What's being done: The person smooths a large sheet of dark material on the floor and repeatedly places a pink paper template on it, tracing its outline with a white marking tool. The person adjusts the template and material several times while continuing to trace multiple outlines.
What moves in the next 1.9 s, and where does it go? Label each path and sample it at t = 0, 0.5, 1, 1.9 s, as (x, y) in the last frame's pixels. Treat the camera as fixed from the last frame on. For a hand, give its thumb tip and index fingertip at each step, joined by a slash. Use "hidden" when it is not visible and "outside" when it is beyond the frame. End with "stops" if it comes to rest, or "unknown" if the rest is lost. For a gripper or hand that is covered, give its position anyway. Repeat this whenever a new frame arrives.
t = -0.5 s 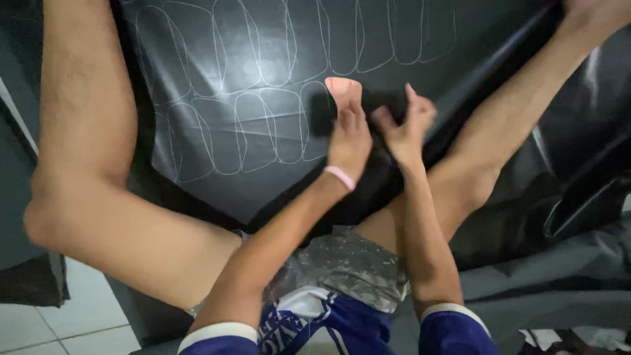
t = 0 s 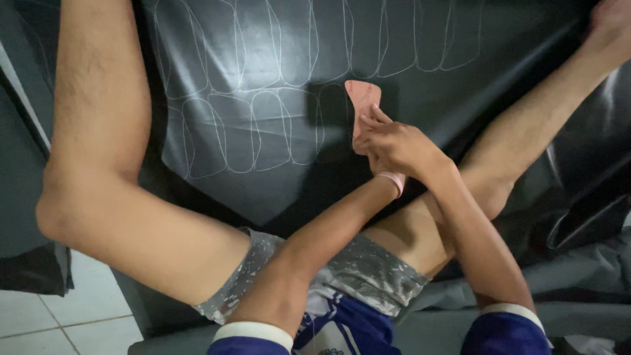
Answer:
thin white marking pen: (367, 122) (356, 82) (393, 90) (409, 117)
left hand: (376, 143)/(379, 118) (362, 140)/(367, 126) (382, 126)/(377, 118) (355, 122)/(368, 94)
right hand: (370, 155)/(359, 150) (368, 106)/(357, 85) (416, 103)/(403, 94) (422, 131)/(416, 128)

